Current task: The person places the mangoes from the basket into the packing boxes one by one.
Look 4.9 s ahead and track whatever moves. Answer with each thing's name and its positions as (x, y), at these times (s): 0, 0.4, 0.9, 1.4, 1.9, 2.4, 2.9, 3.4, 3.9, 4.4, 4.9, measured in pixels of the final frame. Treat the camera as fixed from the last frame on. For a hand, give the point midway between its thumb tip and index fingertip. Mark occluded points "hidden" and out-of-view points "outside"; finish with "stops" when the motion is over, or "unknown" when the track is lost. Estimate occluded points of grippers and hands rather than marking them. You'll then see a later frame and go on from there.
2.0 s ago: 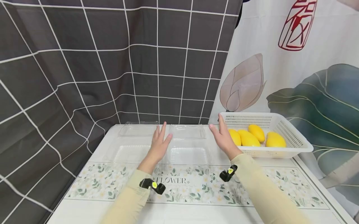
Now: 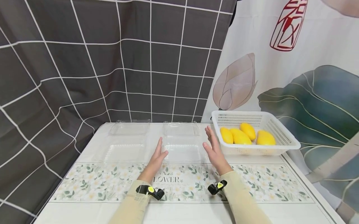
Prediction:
small yellow mango: (226, 136) (226, 136) (226, 136) (226, 136) (226, 136) (225, 135) (226, 134) (228, 123) (210, 121) (188, 134) (177, 148)
right hand: (208, 134) (223, 107) (228, 107) (229, 116) (226, 124) (225, 132) (225, 130) (229, 116) (211, 116) (188, 129) (175, 144)

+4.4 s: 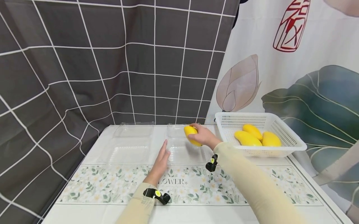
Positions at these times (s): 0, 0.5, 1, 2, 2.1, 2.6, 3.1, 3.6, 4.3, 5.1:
small yellow mango: (192, 136) (181, 149) (178, 154) stops
right hand: (191, 131) (178, 145) (176, 151) (175, 153) (175, 151) (192, 123) (219, 112) (239, 129) (244, 136) (246, 141)

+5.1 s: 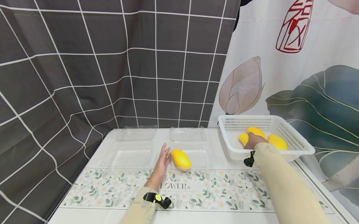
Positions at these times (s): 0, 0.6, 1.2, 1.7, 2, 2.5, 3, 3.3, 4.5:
long yellow mango: (248, 141) (243, 134) (211, 132) (196, 145) (194, 151) (194, 156) stops
right hand: (250, 144) (243, 131) (212, 127) (195, 142) (193, 148) (192, 153) (192, 152) (193, 152) (212, 140)

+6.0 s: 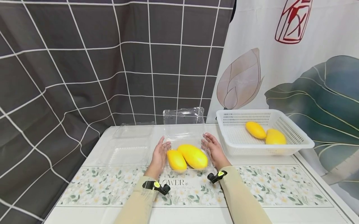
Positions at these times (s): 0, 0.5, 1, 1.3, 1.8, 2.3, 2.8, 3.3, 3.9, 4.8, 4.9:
small yellow mango: (177, 161) (176, 160) (176, 160) (176, 160) (178, 157) (177, 153) (176, 153) (176, 153) (176, 149) stops
long yellow mango: (194, 157) (193, 157) (193, 157) (193, 157) (193, 153) (192, 149) (192, 149) (192, 149) (191, 145) stops
left hand: (164, 140) (164, 139) (163, 136) (164, 135) (165, 138) (165, 138) (165, 143) stops
right hand: (208, 138) (208, 137) (211, 131) (215, 130) (214, 132) (210, 139) (209, 142) (210, 146) (212, 144) stops

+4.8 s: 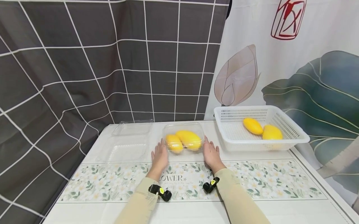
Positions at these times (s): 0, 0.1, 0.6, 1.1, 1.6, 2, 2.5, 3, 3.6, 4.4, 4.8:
small yellow mango: (174, 144) (174, 144) (174, 144) (174, 144) (175, 143) (176, 147) (180, 155) (189, 166) (202, 174) (225, 188) (240, 182)
long yellow mango: (189, 140) (189, 140) (189, 140) (189, 140) (189, 140) (191, 143) (196, 150) (205, 160) (219, 166) (239, 176) (257, 174)
clear plastic clamshell box: (183, 139) (183, 139) (184, 139) (184, 138) (184, 139) (185, 142) (190, 150) (198, 159) (212, 167) (233, 178) (252, 175)
left hand: (164, 142) (164, 143) (164, 142) (162, 139) (163, 139) (163, 143) (166, 146) (174, 154) (184, 161) stops
right hand: (209, 140) (209, 139) (208, 140) (212, 134) (210, 134) (211, 137) (214, 146) (226, 155) (241, 162) (264, 170) (286, 171)

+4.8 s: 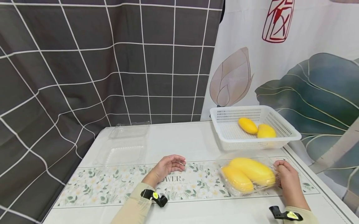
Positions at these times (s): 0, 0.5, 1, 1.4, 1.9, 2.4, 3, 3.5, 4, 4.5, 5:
small yellow mango: (237, 179) (254, 173) (261, 170) (260, 168) stops
long yellow mango: (253, 172) (272, 169) (278, 166) stops
clear plastic clamshell box: (248, 173) (267, 170) (273, 166) stops
clear plastic clamshell box: (125, 146) (125, 146) (125, 146) (125, 146) (125, 146) (125, 146) (125, 146) (125, 146) (125, 146) (134, 146) (153, 146)
left hand: (182, 159) (182, 159) (182, 160) (182, 159) (182, 158) (163, 142) (94, 138) (90, 149) (97, 150) (105, 149) (124, 148)
right hand: (280, 167) (304, 167) (309, 165) (307, 162) (322, 158) (262, 123) (203, 126) (178, 142) (159, 148) (156, 151) (173, 151)

